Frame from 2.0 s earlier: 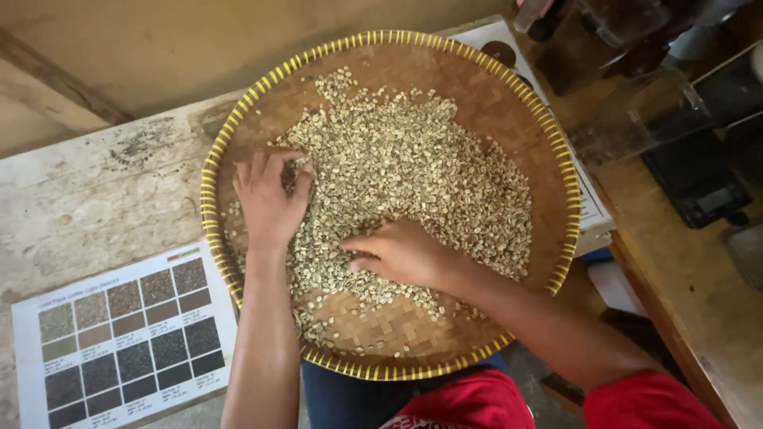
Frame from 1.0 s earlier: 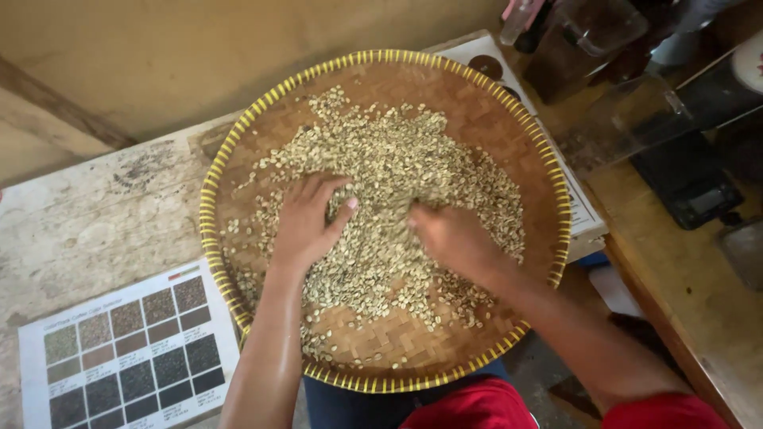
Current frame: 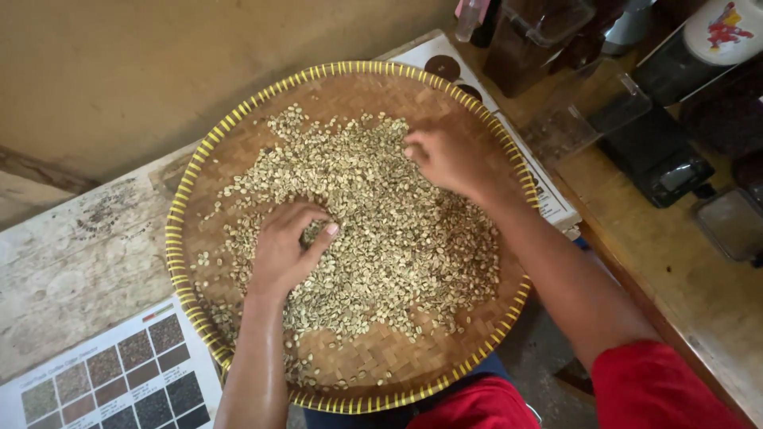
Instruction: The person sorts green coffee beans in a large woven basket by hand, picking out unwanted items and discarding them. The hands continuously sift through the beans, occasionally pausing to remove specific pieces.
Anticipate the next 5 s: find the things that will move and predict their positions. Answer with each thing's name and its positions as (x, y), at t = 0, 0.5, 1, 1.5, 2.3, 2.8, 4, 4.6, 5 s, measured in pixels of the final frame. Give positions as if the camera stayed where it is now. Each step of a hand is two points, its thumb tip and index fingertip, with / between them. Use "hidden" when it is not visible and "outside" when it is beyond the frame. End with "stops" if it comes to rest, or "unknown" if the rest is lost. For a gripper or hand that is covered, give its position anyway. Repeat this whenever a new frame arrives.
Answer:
pile of green coffee beans: (358, 226) (358, 225) (357, 228) (363, 229) (363, 229) (368, 231) (349, 236) (359, 242) (357, 236)
small defective coffee bean: hidden hidden (358, 178) (379, 122) (595, 68) hidden hidden hidden hidden
left hand: (336, 230)/(331, 221) (312, 211)/(300, 184) (327, 216)/(324, 197) (324, 216)/(324, 198) (328, 216)/(325, 196) (329, 217)/(327, 201) (260, 202)/(271, 189) (287, 207)/(289, 192) (363, 248)/(349, 213)
right hand: (409, 156)/(404, 147) (387, 207)/(386, 213) (364, 183)/(359, 182) (383, 111)/(378, 114) (593, 66)/(591, 89) (451, 188)/(448, 165) (266, 145)/(271, 119) (343, 216)/(328, 204) (391, 251)/(365, 216)

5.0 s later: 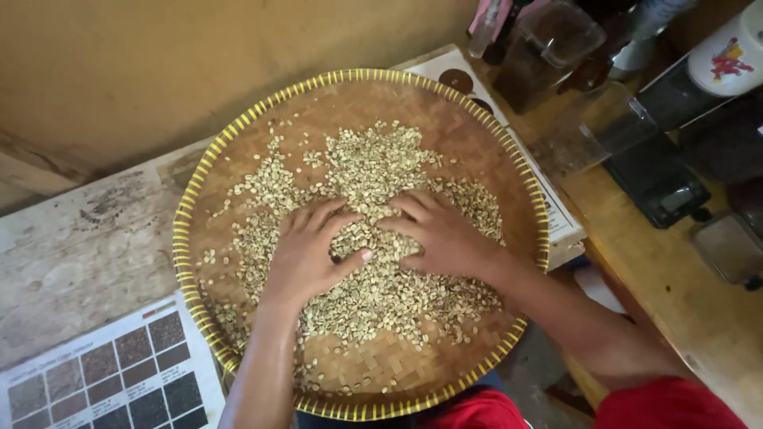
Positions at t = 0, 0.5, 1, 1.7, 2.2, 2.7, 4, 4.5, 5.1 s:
left hand: (375, 254)/(361, 219) (358, 245)/(355, 224) (356, 253)/(351, 243) (342, 232)/(338, 223) (343, 232)/(338, 223) (343, 233)/(337, 222) (382, 255)/(375, 232) (340, 228)/(336, 216) (325, 217)/(307, 195)
right hand: (401, 259)/(377, 223) (381, 273)/(379, 250) (416, 230)/(410, 195) (420, 258)/(424, 208) (461, 211)/(452, 181) (409, 247)/(404, 206) (445, 177)/(436, 156) (382, 238)/(370, 224) (409, 301)/(379, 274)

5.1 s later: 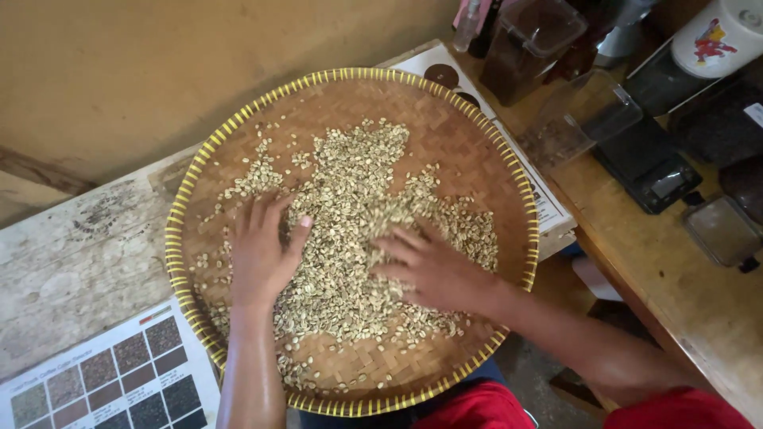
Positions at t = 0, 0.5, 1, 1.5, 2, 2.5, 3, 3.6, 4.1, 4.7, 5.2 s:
left hand: (312, 219)/(295, 197) (349, 248)/(335, 215) (334, 239)/(330, 222) (334, 241)/(326, 237) (286, 220)/(282, 204) (311, 228)/(314, 218) (341, 250)/(329, 220) (339, 250)/(331, 228) (341, 248)/(340, 230) (345, 257)/(346, 234) (350, 241)/(347, 228)
right hand: (400, 297)/(369, 273) (357, 266)/(342, 241) (362, 255)/(348, 239) (384, 223)/(379, 215) (377, 204)/(371, 198) (383, 202)/(380, 200) (354, 241)/(346, 226) (365, 227)/(362, 218) (371, 234)/(364, 216) (373, 246)/(358, 216) (441, 250)/(432, 241)

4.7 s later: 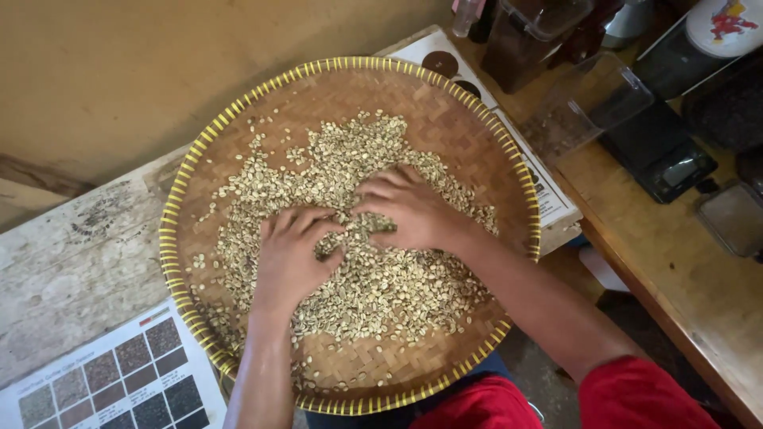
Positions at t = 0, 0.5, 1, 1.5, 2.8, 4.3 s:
left hand: (343, 253)/(343, 229) (348, 237)/(344, 224) (417, 292)/(422, 254) (417, 292)/(414, 262) stops
right hand: (371, 241)/(355, 211) (441, 245)/(432, 235) (440, 238)/(432, 232) (438, 254)/(435, 248) (436, 251)/(441, 246) (480, 219)/(468, 216)

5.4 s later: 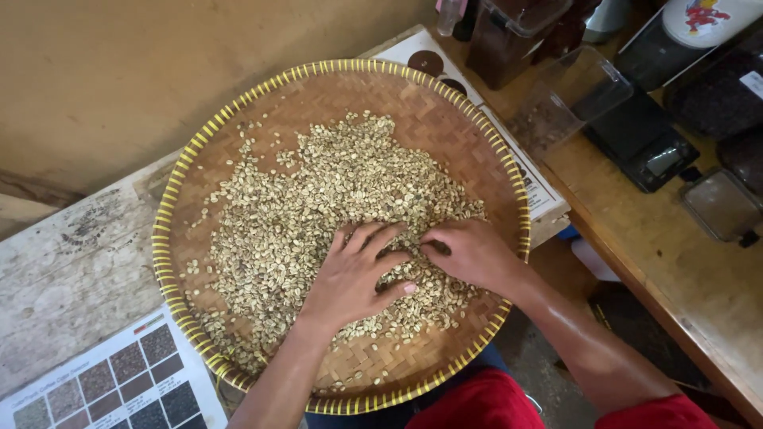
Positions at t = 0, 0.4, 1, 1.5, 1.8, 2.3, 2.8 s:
right hand: (426, 253)/(422, 246) (425, 253)/(425, 247) (438, 233)/(429, 234) (473, 213)/(466, 208) (474, 189)/(452, 185) (425, 212)/(419, 204) (424, 208)/(422, 201)

